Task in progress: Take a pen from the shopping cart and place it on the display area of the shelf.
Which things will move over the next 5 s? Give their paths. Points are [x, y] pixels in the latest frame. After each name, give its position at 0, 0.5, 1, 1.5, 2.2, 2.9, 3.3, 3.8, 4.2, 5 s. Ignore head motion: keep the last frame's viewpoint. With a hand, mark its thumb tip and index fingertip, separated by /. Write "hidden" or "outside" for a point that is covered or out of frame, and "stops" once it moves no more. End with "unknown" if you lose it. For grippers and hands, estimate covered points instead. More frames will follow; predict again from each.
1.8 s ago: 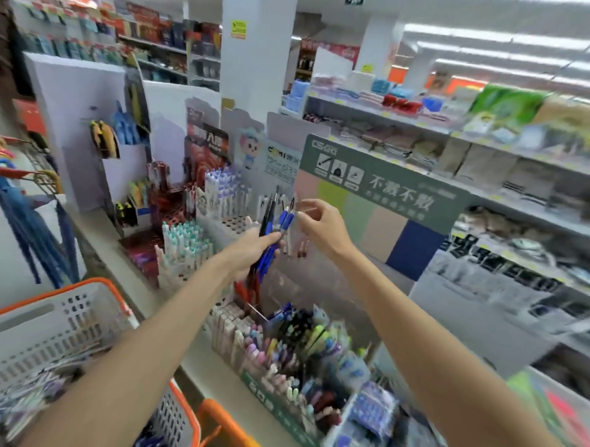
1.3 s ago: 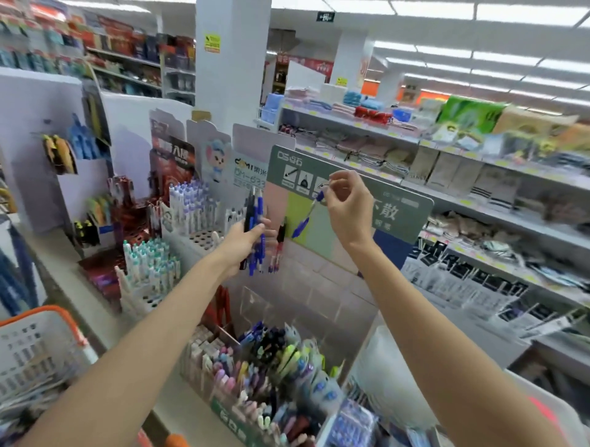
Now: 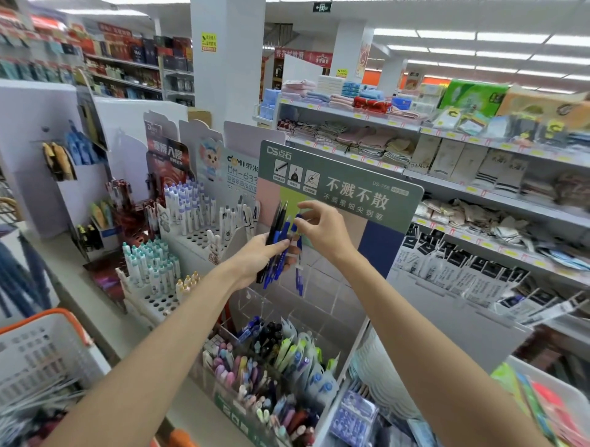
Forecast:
small bunch of blue and black pens: [276, 245] [258, 241] [259, 243] [263, 245] [262, 235] [260, 246] [261, 244] hidden hidden hidden
clear blue pen: [289, 241] [307, 235] [302, 262] [303, 269] stops
clear blue pen: hidden hidden hidden [269, 252] [297, 231] [302, 260] [305, 267] stops
dark blue grip pen: hidden hidden hidden hidden hidden [265, 239] [270, 236] [321, 225] [327, 265] [323, 268]
black pen: hidden hidden hidden hidden hidden [253, 247] [252, 244] [261, 239] [284, 247] [299, 250]
left hand: [288, 241]/[296, 241] [267, 234]/[276, 230] [269, 238]/[278, 232] [274, 240]/[283, 242] [274, 233]/[283, 230] [259, 246]/[269, 247] [266, 240]/[275, 240] [270, 234]/[281, 231] [281, 243]/[299, 247] [305, 249]/[306, 245]
right hand: [295, 219]/[297, 206] [315, 216]/[316, 202] [305, 244]/[301, 230] [318, 227]/[313, 210] [312, 208]/[314, 200] [304, 238]/[301, 227] [308, 215]/[304, 200] [331, 205]/[338, 191] [333, 244]/[337, 236] [318, 222]/[322, 205]

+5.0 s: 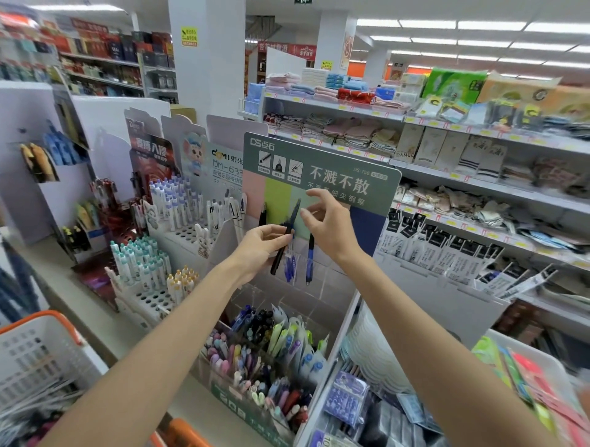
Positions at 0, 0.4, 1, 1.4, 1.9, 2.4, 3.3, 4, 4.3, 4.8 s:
black pen: [285, 238] [322, 221] [340, 265] [333, 268] [333, 268] hidden hidden hidden hidden hidden
left hand: [292, 237]/[293, 233] [286, 229]/[292, 222] [282, 239]/[292, 233] [260, 246]/[272, 241] [109, 335]/[126, 325] outside outside outside outside outside
right hand: [303, 210]/[306, 194] [335, 196]/[343, 182] [347, 242]/[350, 232] [333, 236]/[329, 216] [164, 318]/[157, 301] [85, 429]/[74, 428] [90, 444]/[80, 440] outside outside [72, 445]/[69, 444]

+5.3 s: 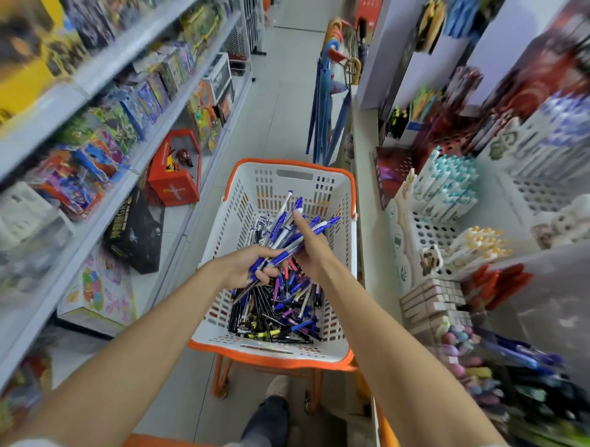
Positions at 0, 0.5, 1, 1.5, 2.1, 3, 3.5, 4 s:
large bunch of blue and white pens: [284, 243] [287, 239] [284, 235] [283, 228] [270, 226] [262, 225] [270, 220] [273, 224]
left hand: [284, 254]/[287, 263] [292, 253]/[298, 260] [302, 249]/[300, 263] [293, 245]/[294, 256] [286, 241]/[289, 246] [284, 232]/[283, 232] [287, 235]/[295, 234] [288, 242]/[293, 241]
right hand: [290, 215]/[282, 230] [299, 216]/[289, 225] [294, 211]/[281, 223] [304, 208]/[290, 214] [319, 205]/[314, 220] [309, 204]/[303, 213] [285, 218]/[292, 230] [312, 204]/[302, 215]

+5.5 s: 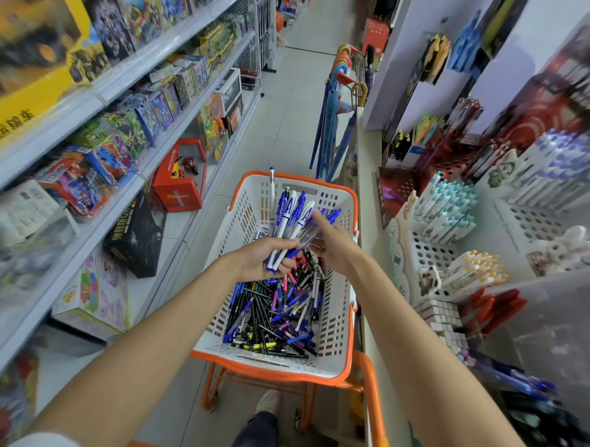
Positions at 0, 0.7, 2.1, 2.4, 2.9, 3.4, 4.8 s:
large bunch of blue and white pens: [288, 232] [263, 231] [276, 221] [273, 216] [269, 223] [278, 225] [266, 221]
left hand: [300, 244]/[302, 254] [277, 243]/[279, 246] [286, 217]/[285, 222] [285, 212]/[289, 214] [287, 225]/[293, 227] [294, 235]/[301, 243] [281, 220]/[287, 222]
right hand: [311, 216]/[304, 229] [303, 250]/[303, 245] [290, 215]/[277, 253] [289, 217]/[285, 218] [310, 196]/[300, 201] [300, 200]/[309, 203] [317, 198]/[319, 195]

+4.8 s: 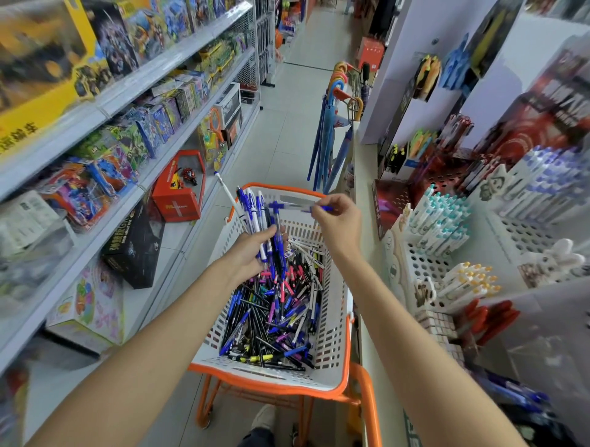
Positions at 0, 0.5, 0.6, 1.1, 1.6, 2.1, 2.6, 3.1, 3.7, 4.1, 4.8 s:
large bunch of blue and white pens: [264, 232] [266, 232] [266, 234] [280, 245] [269, 238] [267, 230] [273, 232] [283, 240] [289, 252] [287, 252] [270, 233]
left hand: [279, 232]/[285, 233] [280, 227]/[284, 227] [280, 231]/[285, 231] [296, 258]/[290, 251] [283, 241]/[289, 239] [281, 223]/[285, 223] [290, 231]/[292, 232] [298, 249]/[305, 249] [302, 269]/[312, 266] [301, 267]/[310, 260] [283, 225]/[288, 224]
right hand: [314, 211]/[316, 207] [287, 236]/[283, 227] [286, 236]/[280, 233] [284, 213]/[288, 214] [319, 183]/[324, 190] [291, 236]/[285, 227] [295, 238]/[286, 240] [312, 211]/[305, 201] [295, 217]/[299, 198] [335, 189]/[338, 190] [285, 231]/[282, 234]

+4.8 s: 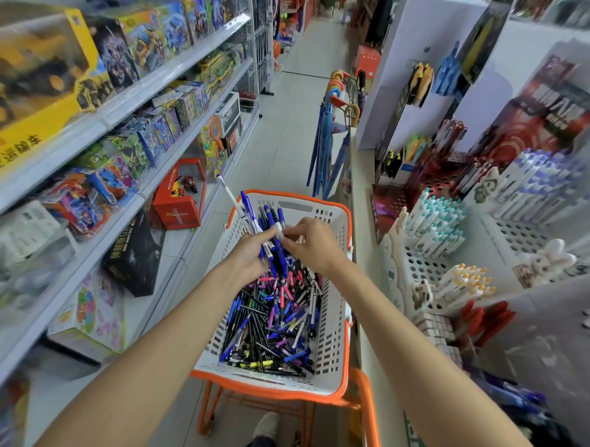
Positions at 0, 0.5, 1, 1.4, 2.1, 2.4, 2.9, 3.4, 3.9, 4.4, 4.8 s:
large bunch of blue and white pens: [267, 238] [274, 249] [286, 254] [287, 258] [269, 237] [266, 238] [280, 257] [272, 254] [264, 242] [283, 236] [314, 230]
left hand: [280, 230]/[285, 229] [290, 251]/[297, 251] [296, 269]/[307, 265] [302, 272]/[310, 266] [278, 226]/[285, 225] [274, 225]/[282, 223] [302, 256]/[302, 254] [288, 256]/[290, 256] [277, 233]/[281, 231] [299, 239]/[293, 224] [329, 249]/[329, 234]
right hand: [282, 236]/[279, 239] [317, 200]/[311, 195] [296, 224]/[290, 211] [302, 204]/[297, 199] [295, 218]/[289, 213] [282, 232]/[277, 231] [279, 217]/[283, 212] [316, 196]/[312, 195] [287, 236]/[284, 233] [315, 254]/[281, 248] [325, 249]/[311, 243]

